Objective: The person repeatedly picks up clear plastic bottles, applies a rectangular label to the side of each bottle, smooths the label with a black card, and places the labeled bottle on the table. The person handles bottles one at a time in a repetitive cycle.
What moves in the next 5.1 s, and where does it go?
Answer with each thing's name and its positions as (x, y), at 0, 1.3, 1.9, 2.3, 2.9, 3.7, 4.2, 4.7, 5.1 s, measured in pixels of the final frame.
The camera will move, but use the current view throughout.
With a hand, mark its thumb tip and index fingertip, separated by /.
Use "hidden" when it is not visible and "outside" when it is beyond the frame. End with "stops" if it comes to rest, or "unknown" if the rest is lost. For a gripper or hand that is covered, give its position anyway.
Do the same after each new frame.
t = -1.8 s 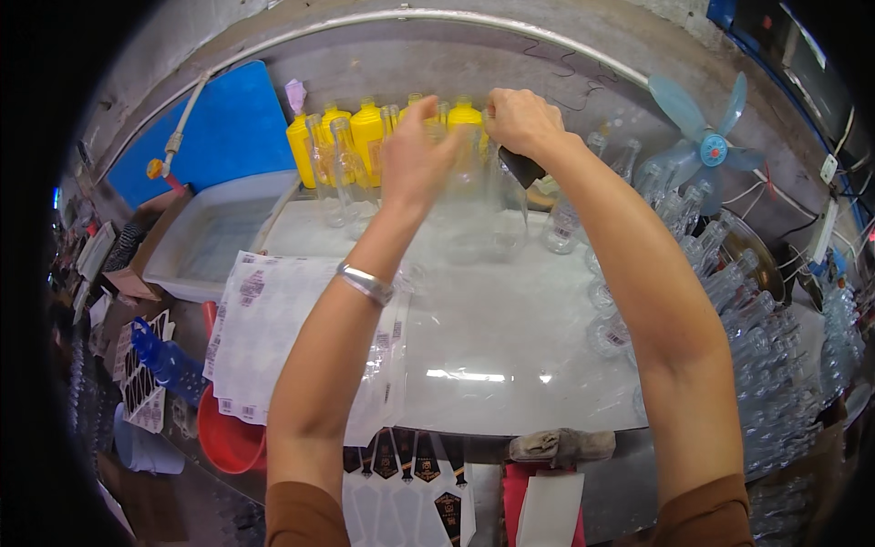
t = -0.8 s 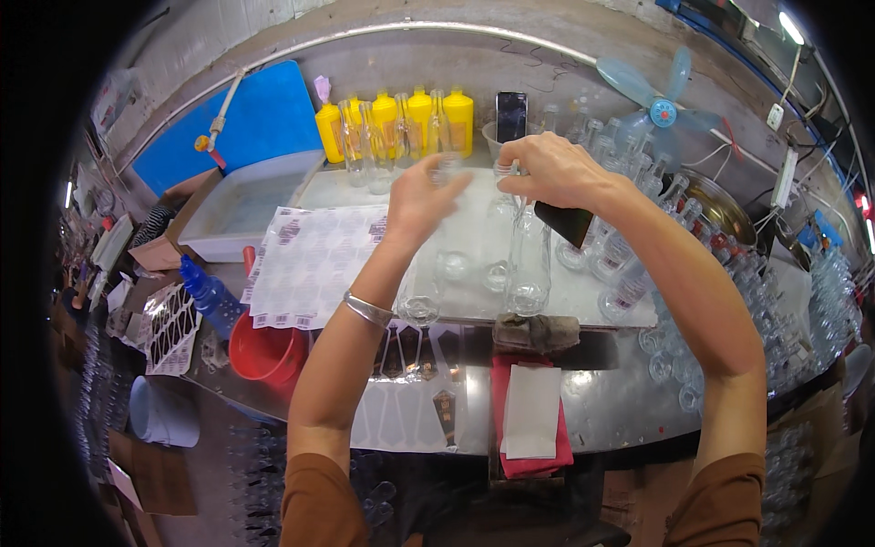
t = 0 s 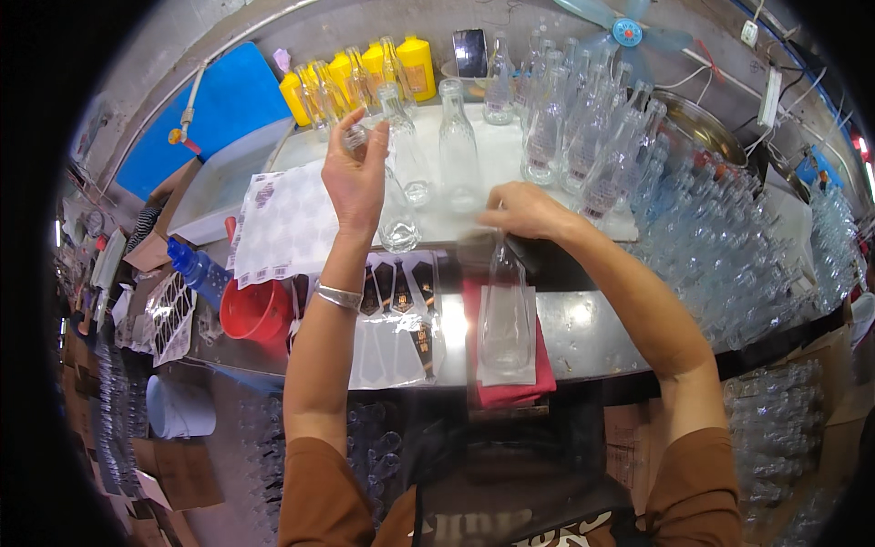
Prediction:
black card: (526, 249) hidden hidden hidden hidden (544, 337) (544, 335) hidden hidden
black tie-shaped label: hidden hidden (344, 382) (398, 361) (509, 313) stops
transparent transfer film: hidden (394, 315) (351, 344) (362, 353) (484, 278) (481, 272) (480, 272) (478, 285) (479, 285)
left hand: (386, 123)/(365, 113) (453, 370)/(417, 331) (377, 408)/(357, 382) (351, 396)/(351, 392) (502, 346)/(511, 331) (507, 325)/(502, 272) (508, 323)/(496, 266) (512, 347)/(481, 297) (501, 335)/(481, 296)
right hand: (479, 224)/(494, 213) (550, 367)/(553, 330) (572, 350)/(571, 325) (574, 353)/(569, 338) (555, 339)/(551, 322) (511, 276)/(511, 275) (511, 273)/(509, 275) (523, 338)/(520, 315) (525, 336)/(519, 316)

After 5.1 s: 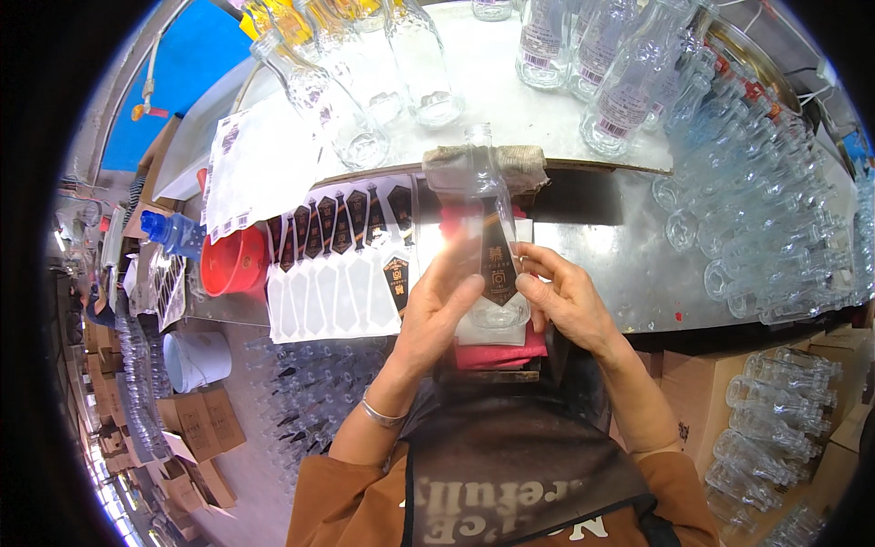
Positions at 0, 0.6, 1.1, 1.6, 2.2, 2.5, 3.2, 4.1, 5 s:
black card: hidden hidden (568, 256) (514, 164) (492, 271) (545, 253) (543, 268) (490, 326) hidden
transparent transfer film: (461, 216) (460, 207) (459, 194) (454, 194) (460, 194) (459, 188) (460, 194) (459, 208) (455, 213)
left hand: (485, 283)/(465, 228) (480, 282)/(461, 228) (489, 251)/(479, 196) (489, 256)/(453, 181) (438, 208)/(446, 195) (475, 184)/(484, 212) (472, 199)/(488, 209) (509, 337)/(447, 243) (500, 329)/(455, 247)
right hand: (518, 284)/(515, 253) (526, 269)/(513, 253) (587, 219)/(566, 221) (520, 166)/(504, 134) (517, 298)/(496, 285) (533, 192)/(522, 204) (502, 200)/(506, 214) (508, 327)/(491, 320) (489, 380)/(473, 358)

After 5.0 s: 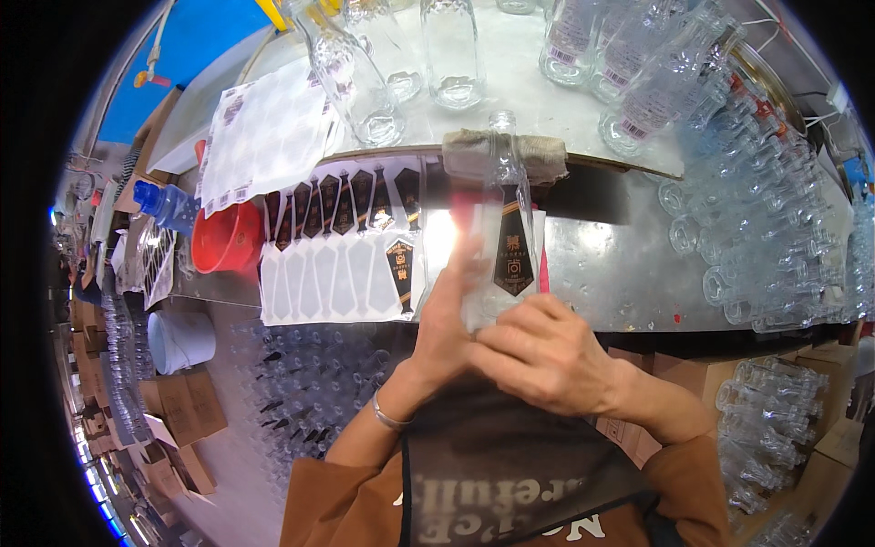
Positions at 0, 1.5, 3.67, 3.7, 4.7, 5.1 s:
rectangular barcode label: hidden hidden (297, 70) (297, 70) (293, 132) (306, 129)
transparent transfer film: (469, 198) (473, 177) (373, 199) (337, 193) (284, 143) (292, 145)
left hand: (506, 320)/(468, 233) (487, 180)/(495, 192) (457, 269)/(409, 205) (426, 241)/(374, 183) (250, 184)/(230, 181) (203, 215)/(204, 223)
right hand: (500, 371)/(485, 348) (535, 213)/(515, 169) (563, 299)/(565, 270) (570, 296)/(572, 267) (593, 285)/(595, 265) (593, 292)/(595, 273)

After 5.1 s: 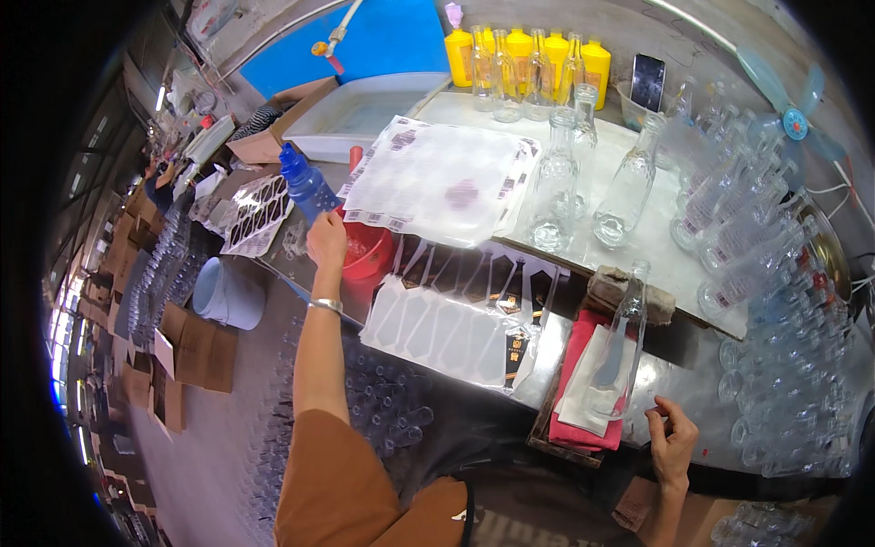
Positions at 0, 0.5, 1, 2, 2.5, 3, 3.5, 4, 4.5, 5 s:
black card: hidden hidden hidden hidden hidden (624, 426) (648, 377) (661, 336) (656, 342) (651, 349)
rectangular barcode label: (462, 193) (460, 206) (459, 232) (617, 366) (613, 366) (611, 366) (612, 366) (613, 366) (613, 368) (615, 353)
transparent transfer film: (440, 198) (461, 212) (461, 238) (604, 318) (606, 319) (605, 317) (605, 315) (606, 313) (592, 326) (596, 320)
left hand: (336, 213)/(331, 220) (474, 257)/(461, 217) (438, 247)/(442, 238) (599, 380)/(619, 337) stops
right hand: (652, 415)/(657, 400) (650, 421)/(656, 406) (598, 424)/(630, 382) (596, 418)/(624, 382) (621, 373)/(622, 354) (617, 374)/(624, 354) (658, 371)/(661, 351) (663, 338)/(665, 314) (603, 427)/(599, 415) (587, 408)/(586, 399)

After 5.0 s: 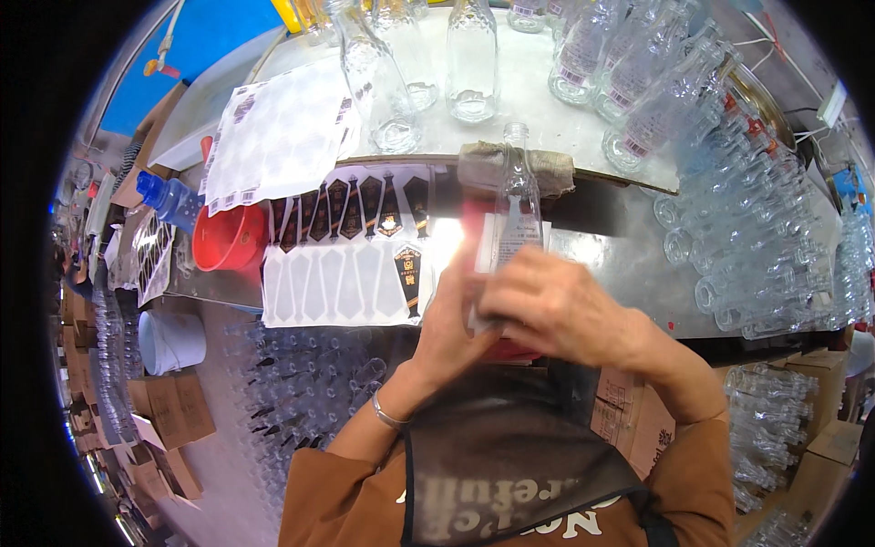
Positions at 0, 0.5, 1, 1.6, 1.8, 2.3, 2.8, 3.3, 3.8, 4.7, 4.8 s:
clear bottle: (515, 226) (497, 235) (511, 237) (503, 226) (546, 263) (535, 44) (533, 10) stops
clear bottle: (472, 57) (472, 57) (472, 57) (472, 57) (472, 57) (472, 57) (472, 57) (480, 59) (506, 222) (514, 223) (516, 229)
black card: (558, 223) (553, 233) (501, 167) (586, 176) (606, 254) (577, 31) outside (543, 80) (568, 289) hidden hidden
rectangular barcode label: (518, 239) (494, 256) (514, 252) (512, 254) (545, 270) (542, 79) (537, 34) (534, 29) (530, 22) stops
transparent transfer film: (481, 208) (480, 204) (483, 209) (484, 182) (484, 193) (449, 206) (458, 208) (450, 216) (476, 189) (476, 197) (480, 204)
left hand: (500, 324)/(455, 236) (476, 322)/(440, 236) (498, 319)/(452, 243) (531, 248)/(483, 190) (557, 308)/(500, 208) (483, 286)/(428, 208) (470, 281)/(439, 225) (470, 292)/(447, 232) (503, 253)/(491, 214) (519, 285)/(490, 227) (516, 289)/(495, 230)
right hand: (499, 315)/(490, 306) (558, 249)/(555, 233) (526, 178)/(534, 175) (597, 140)/(569, 138) (553, 189)/(552, 164) outside outside (484, 6)/outside (545, 236)/(549, 197) (537, 292)/(539, 258) (542, 294)/(543, 261)

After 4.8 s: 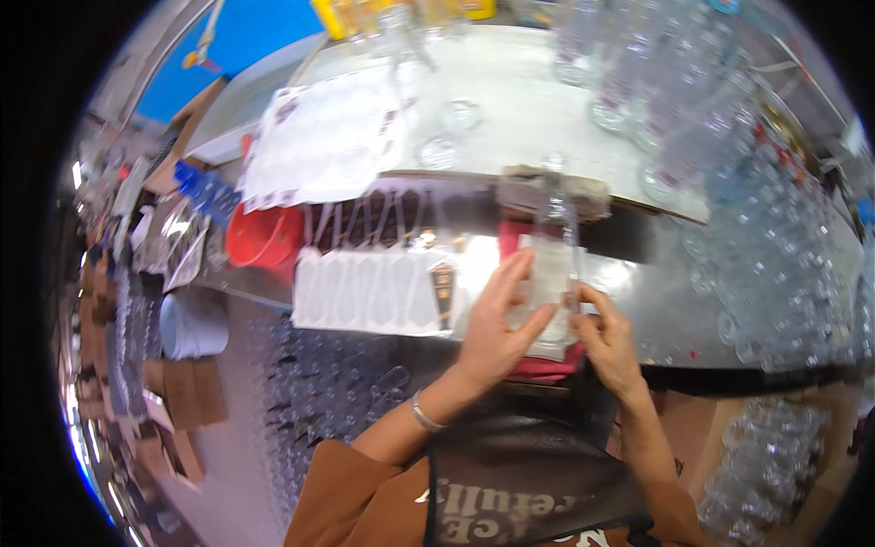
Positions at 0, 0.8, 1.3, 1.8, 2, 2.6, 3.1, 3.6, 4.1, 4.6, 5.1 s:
black card: hidden hidden hidden hidden hidden (585, 352) (590, 364) (593, 360) (593, 311) (595, 312) (602, 252)
black tie-shaped label: hidden (336, 299) (420, 292) (556, 281) (557, 282) (549, 287) (550, 282) (549, 283) (557, 285) stops
transparent transfer film: (520, 226) (349, 270) (461, 231) (532, 222) (532, 213) (528, 212) (523, 227) (522, 223) (529, 213) stops
left hand: (548, 311)/(532, 252) (358, 336)/(341, 294) (461, 250)/(475, 234) (548, 333)/(558, 314) (549, 283)/(561, 249) (553, 270)/(556, 216) (535, 300)/(521, 245) (534, 299)/(518, 244) (550, 297)/(553, 240) (550, 294)/(552, 238) (548, 278)/(548, 223)
right hand: (572, 318)/(574, 286) (628, 296)/(621, 283) (625, 298)/(614, 284) (553, 349)/(572, 292) (565, 344)/(569, 296) (559, 302)/(564, 267) (567, 303)/(568, 270) (569, 300)/(571, 271) (590, 258)/(567, 221) (589, 253)/(573, 215) (611, 240)/(611, 219)

